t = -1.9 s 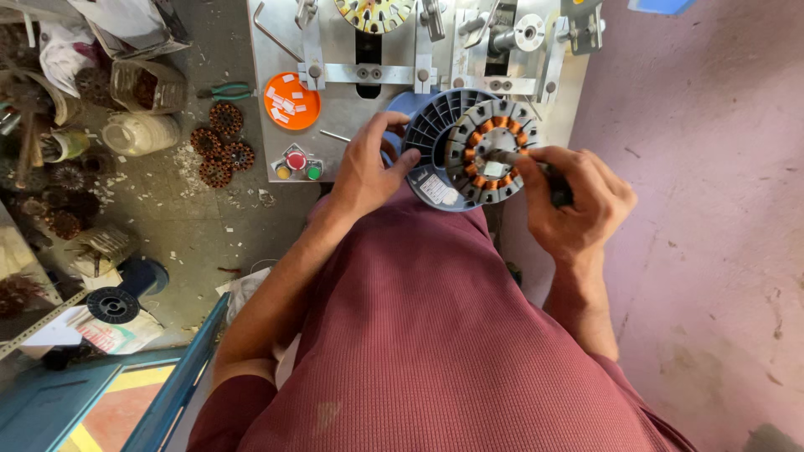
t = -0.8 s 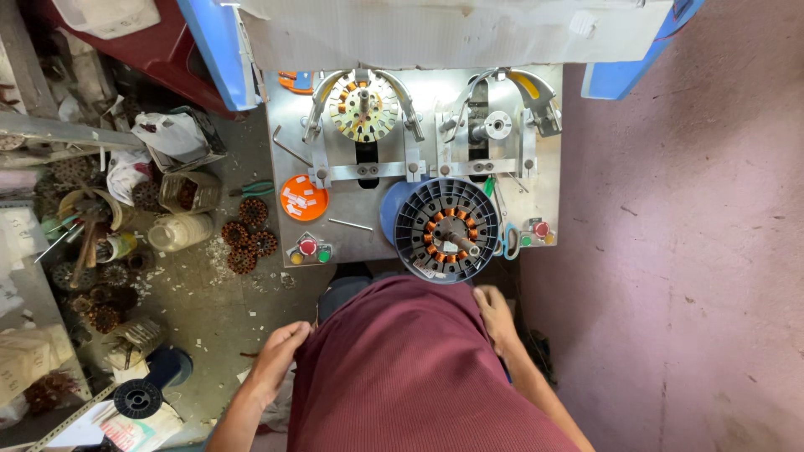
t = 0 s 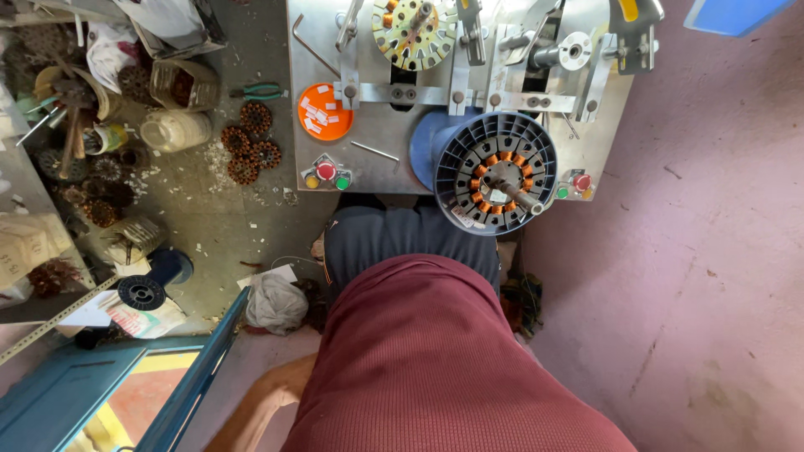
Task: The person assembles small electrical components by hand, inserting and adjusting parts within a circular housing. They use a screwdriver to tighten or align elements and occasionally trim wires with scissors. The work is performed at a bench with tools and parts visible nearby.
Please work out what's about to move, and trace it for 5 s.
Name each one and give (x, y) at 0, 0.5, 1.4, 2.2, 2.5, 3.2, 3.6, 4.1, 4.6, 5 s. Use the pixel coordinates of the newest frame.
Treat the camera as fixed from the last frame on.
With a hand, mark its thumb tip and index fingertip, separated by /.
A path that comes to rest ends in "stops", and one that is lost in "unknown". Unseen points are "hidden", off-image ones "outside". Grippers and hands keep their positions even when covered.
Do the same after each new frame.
left hand: (343, 389)/(352, 374) (277, 232)/(297, 236) (390, 100)/(382, 81) (431, 70)/(416, 29) (470, 183)/(470, 162) (488, 182)/(486, 166) (486, 183)/(480, 171) (550, 191)/(552, 181) (520, 165)/(547, 142) (543, 161)/(543, 158)
right hand: (462, 228)/(462, 232) (521, 253)/(512, 258) (577, 322)/(580, 292) (552, 233)/(551, 204) (536, 183)/(514, 157) (492, 186)/(495, 170) (521, 173)/(558, 132) (551, 187)/(554, 188) (757, 338)/(744, 335) (601, 261)/(615, 247)

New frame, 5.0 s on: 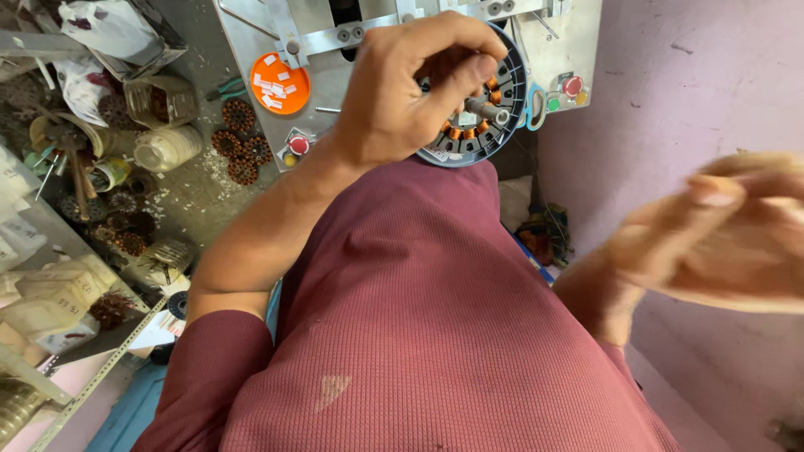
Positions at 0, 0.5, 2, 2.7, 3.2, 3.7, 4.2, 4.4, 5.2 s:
round motor stator with copper coils and metal shaft: (470, 107) (470, 107) (470, 107) (455, 96) (479, 142) (495, 176) (497, 112) (488, 112) (490, 109)
left hand: (491, 64)/(492, 60) (443, 206)/(445, 195) (605, 297)/(670, 314) (505, 161)/(486, 94) (455, 180)/(470, 167) (405, 195)/(402, 183) (311, 131)/(310, 107) (314, 124)/(310, 103) (448, 105)/(448, 95)
right hand: (592, 169)/(605, 148) (550, 120)/(559, 125) (773, 237)/outside (479, 295)/(446, 286) (574, 191)/(623, 66) (492, 249)/(523, 112) (468, 171)/(521, 54) (464, 170)/(506, 54) (450, 172)/(513, 54)

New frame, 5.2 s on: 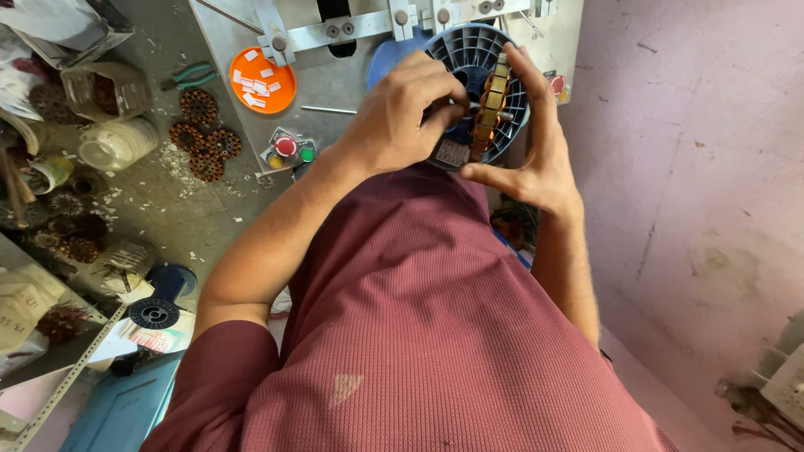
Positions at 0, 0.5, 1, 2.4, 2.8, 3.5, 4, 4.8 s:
round motor stator with copper coils and metal shaft: (491, 109) (519, 108) (507, 108) (512, 99) (514, 101) (521, 85) (520, 89) (519, 93)
left hand: (457, 111)/(457, 102) (398, 98)/(387, 96) (389, 67)/(386, 69) (484, 90)/(479, 90) (477, 85)/(479, 89) (522, 117)/(521, 114) (647, 89)/(695, 47) (515, 125)/(508, 127)
right hand: (460, 177)/(522, 61) (512, 97)/(518, 100) (514, 120)/(528, 111) (561, 130)/(571, 129) (546, 113)/(553, 117) (595, 101)/(608, 93) (620, 114)/(632, 108) (588, 105)/(608, 104)

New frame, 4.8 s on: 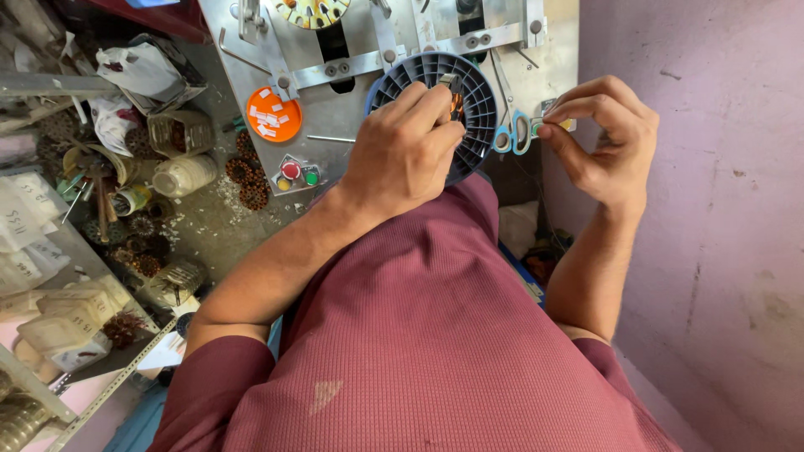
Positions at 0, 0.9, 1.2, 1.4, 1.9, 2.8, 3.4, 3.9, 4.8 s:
left hand: (453, 138)/(447, 140) (447, 140)/(450, 128) (443, 146)/(445, 131) (446, 147)/(448, 139) (450, 150)/(449, 140) stops
right hand: (539, 121)/(555, 119) (465, 137)/(464, 128) (467, 149)/(468, 142) (476, 141)/(480, 133) (470, 154)/(471, 145) (472, 157)/(474, 148) (475, 152)/(476, 144) stops

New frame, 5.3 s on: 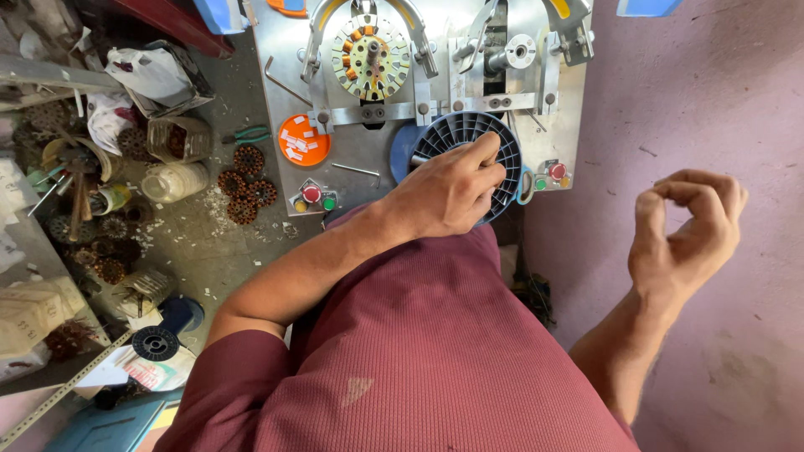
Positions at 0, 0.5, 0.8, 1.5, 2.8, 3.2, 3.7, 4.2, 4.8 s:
round motor stator with copper coils and metal shaft: (484, 161) (480, 175) (478, 182) (472, 201) (485, 186) (489, 179) (488, 182) (495, 180) (501, 180)
left hand: (490, 188)/(484, 188) (490, 196)/(493, 182) (491, 192)/(489, 184) (502, 177)/(510, 166) (493, 167)/(485, 167) (466, 162)/(458, 161) (450, 183)/(463, 176) (456, 189)/(467, 181) (472, 191)/(475, 183)
right hand: (645, 192)/(644, 197) (513, 182)/(518, 175) (513, 186)/(518, 183) (498, 220)/(501, 216) (506, 188)/(515, 181) (507, 187)/(511, 180) (500, 187)/(516, 177) (488, 217)/(523, 196) (481, 210)/(541, 190)

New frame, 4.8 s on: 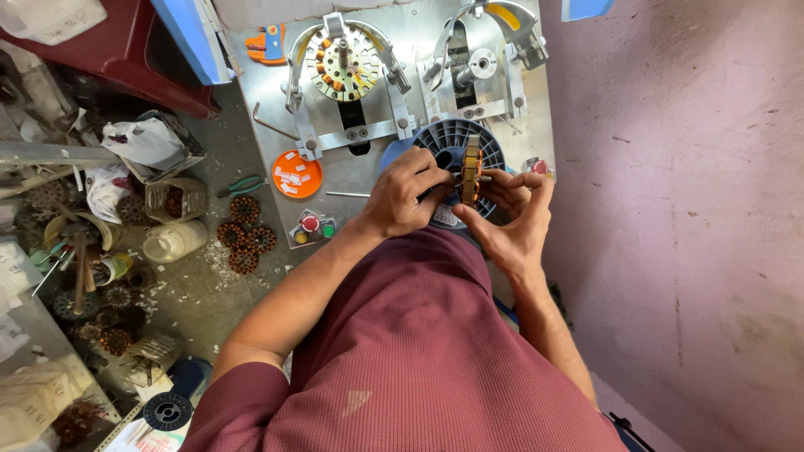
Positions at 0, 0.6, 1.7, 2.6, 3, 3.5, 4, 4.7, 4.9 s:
round motor stator with copper coils and metal shaft: (471, 176) (475, 174) (472, 179) (442, 171) (450, 176) (448, 174) (441, 179) stops
left hand: (446, 190)/(447, 181) (330, 235)/(326, 232) (433, 188)/(430, 190) (452, 192)/(451, 186) (451, 196)/(450, 195) stops
right hand: (456, 206)/(508, 179) (446, 210)/(431, 199) (507, 179)/(516, 178) (516, 155)/(525, 149) (523, 160)/(535, 154) (462, 196)/(461, 186) (466, 195)/(469, 189) (469, 195)/(470, 189) (465, 201)/(466, 195)

